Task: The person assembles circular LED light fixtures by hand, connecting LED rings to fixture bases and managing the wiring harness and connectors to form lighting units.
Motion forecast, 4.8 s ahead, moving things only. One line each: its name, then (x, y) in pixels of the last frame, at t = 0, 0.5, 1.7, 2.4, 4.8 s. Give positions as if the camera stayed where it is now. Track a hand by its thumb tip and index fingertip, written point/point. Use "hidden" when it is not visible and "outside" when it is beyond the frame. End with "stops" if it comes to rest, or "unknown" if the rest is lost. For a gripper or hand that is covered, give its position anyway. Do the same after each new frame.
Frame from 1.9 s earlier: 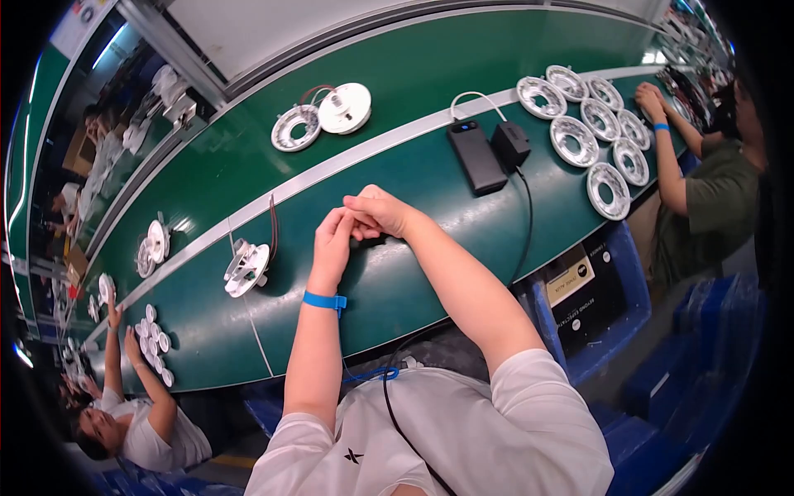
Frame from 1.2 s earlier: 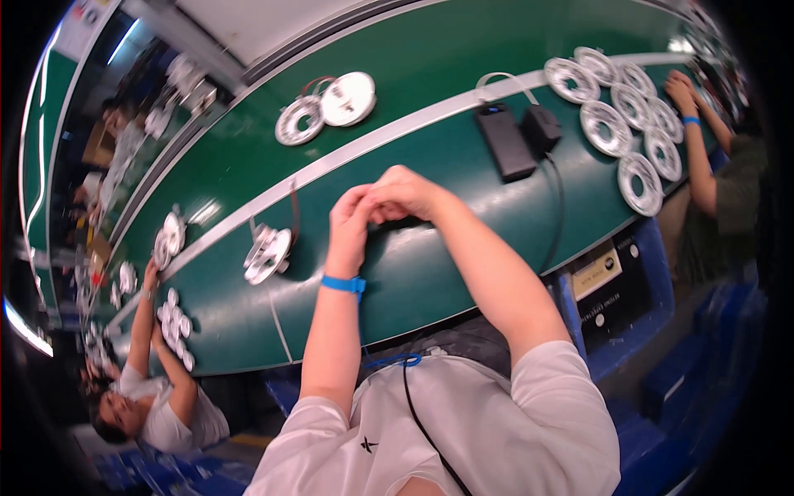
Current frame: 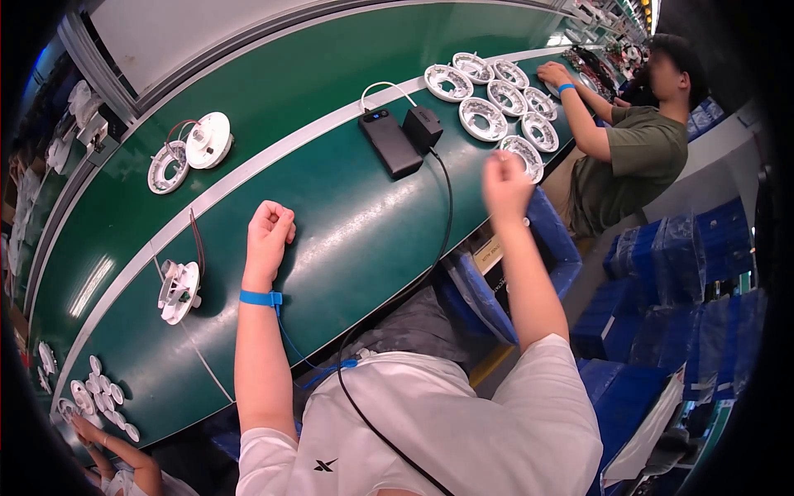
white LED ring with circuit board: (522, 159) (517, 160) (289, 291) (294, 288) (309, 283)
left hand: (290, 209)/(284, 216) (267, 208)/(272, 216) (295, 306)/(261, 273) (299, 328)/(288, 306) (303, 331)/(301, 312)
right hand: (488, 161)/(493, 158) (523, 170)/(525, 174) (320, 312)/(314, 302) (318, 263)/(310, 248) (321, 258)/(307, 248)

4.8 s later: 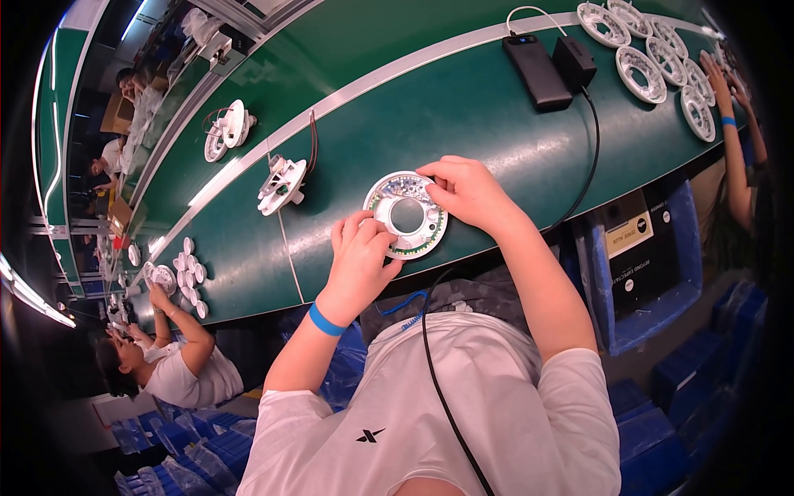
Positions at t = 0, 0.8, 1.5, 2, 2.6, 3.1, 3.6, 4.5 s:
left hand: (393, 260)/(395, 240) (406, 266)/(402, 250) (401, 246)/(397, 243) (390, 238)/(394, 236) (392, 245)/(396, 241) (390, 262)/(396, 249) (392, 275)/(402, 250) (398, 273)/(401, 248)

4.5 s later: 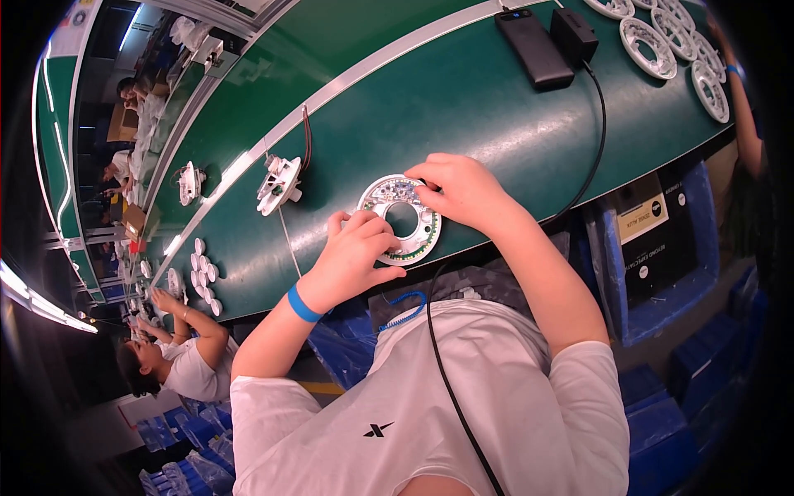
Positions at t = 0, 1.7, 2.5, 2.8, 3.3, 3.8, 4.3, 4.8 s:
white LED ring with circuit board: (401, 219) (377, 234) (354, 222) (360, 218) (368, 199) (379, 176) (390, 169) (386, 171)
white round fixture base with wires: (279, 185) (279, 185) (274, 175) (307, 144) (460, 107) (417, 105) (435, 118) (383, 125)
left hand: (396, 275)/(396, 250) (389, 261)/(330, 196) (351, 222)/(328, 191) (369, 248)/(320, 193) (385, 244)/(343, 173) (392, 219)/(342, 133) (394, 218)/(374, 124) (396, 219)/(372, 130)
right hand: (421, 189)/(411, 175) (420, 217)/(417, 210) (314, 145)/(319, 153) (354, 123)/(359, 130) (478, 125)/(498, 122) (402, 117)/(409, 104) (495, 95)/(498, 98) (462, 99)/(464, 111)

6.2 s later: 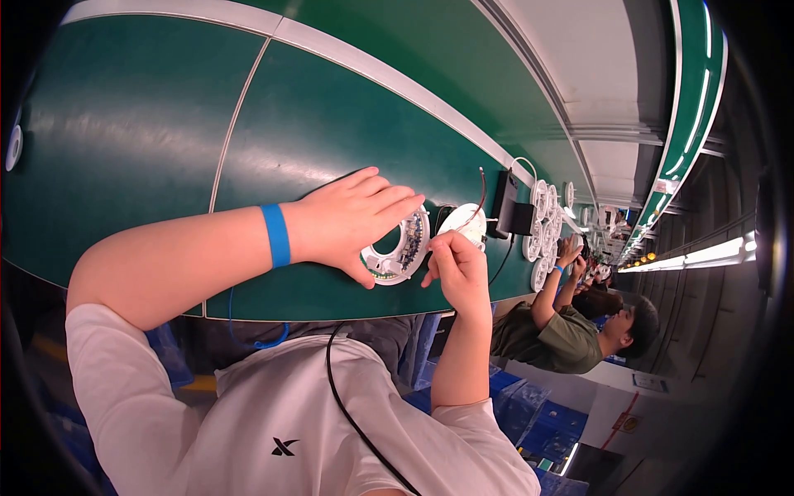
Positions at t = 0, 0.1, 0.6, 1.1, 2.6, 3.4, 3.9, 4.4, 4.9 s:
white LED ring with circuit board: (393, 242) (393, 242) (393, 241) (393, 242) (398, 258) (397, 262) (395, 257) (388, 241) (380, 221)
left hand: (367, 274)/(418, 197) (366, 274)/(415, 199) (370, 275)/(418, 197) (389, 262)/(424, 198) (380, 284)/(416, 210) (376, 287)/(415, 216) (374, 286)/(412, 213) (360, 284)/(406, 203) (348, 267)/(396, 183)
right hand: (433, 242)/(425, 246) (435, 241)/(426, 242) (449, 237)/(444, 208) (444, 235)/(447, 236) (417, 224)/(426, 238) (416, 230)/(428, 238) (418, 232)/(441, 233) (499, 210)/(505, 200) (495, 239)/(494, 227)

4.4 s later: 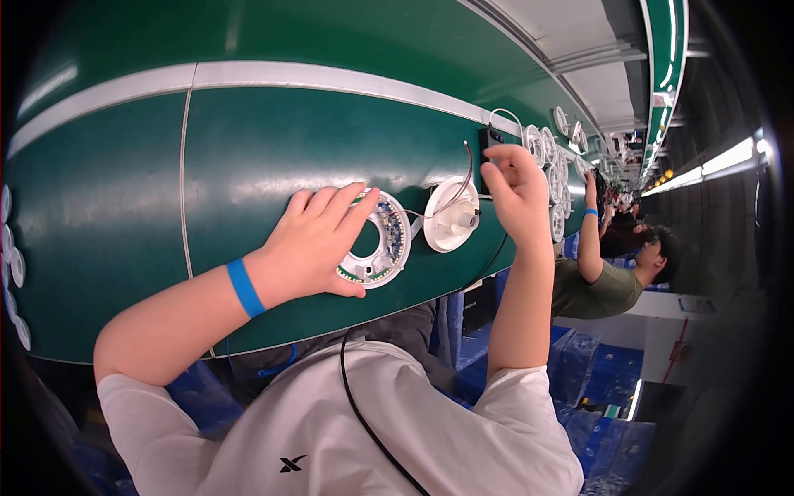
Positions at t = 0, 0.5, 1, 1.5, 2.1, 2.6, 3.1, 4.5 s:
white LED ring with circuit board: (367, 238) (354, 220) (356, 220) (357, 220) (359, 219) (361, 220) (363, 220) (370, 226)
left hand: (354, 288)/(373, 195) (337, 275)/(358, 177) (338, 272)/(360, 179) unknown
right hand: (481, 171)/(485, 158) (490, 200)/(488, 188) (484, 186)/(480, 194) (515, 173)/(502, 176) (488, 138)/(483, 142) (526, 152)/(520, 157) (453, 209)/(455, 216) (397, 198)/(406, 200)

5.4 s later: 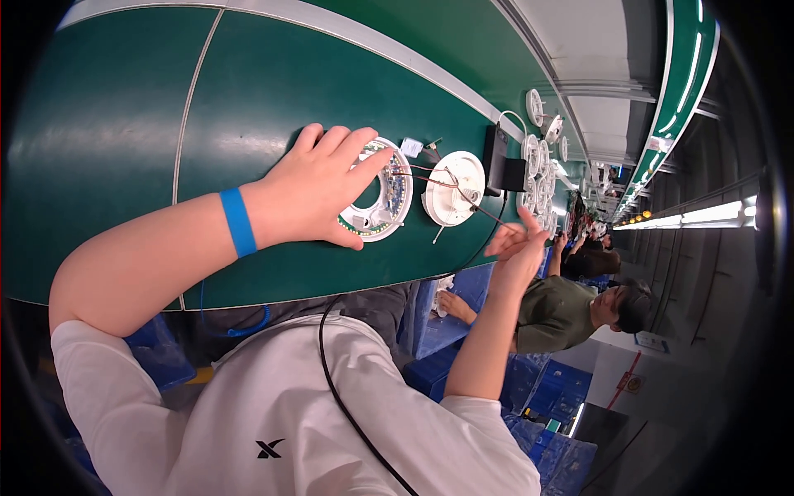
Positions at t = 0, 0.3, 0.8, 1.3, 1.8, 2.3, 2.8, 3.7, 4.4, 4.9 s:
white round fixture base with wires: (454, 188) (454, 188) (456, 187) (454, 186) (456, 179) (454, 177) (451, 176) (448, 171) (446, 166) (443, 163)
right hand: (542, 227)/(517, 209) (464, 241)/(444, 229) (427, 232)/(424, 234) (435, 227)/(428, 231) (408, 193)/(412, 190) (404, 194)/(409, 187) (405, 194)/(410, 187) (393, 195)/(396, 192) (396, 191)/(402, 189) (409, 190)/(417, 173)

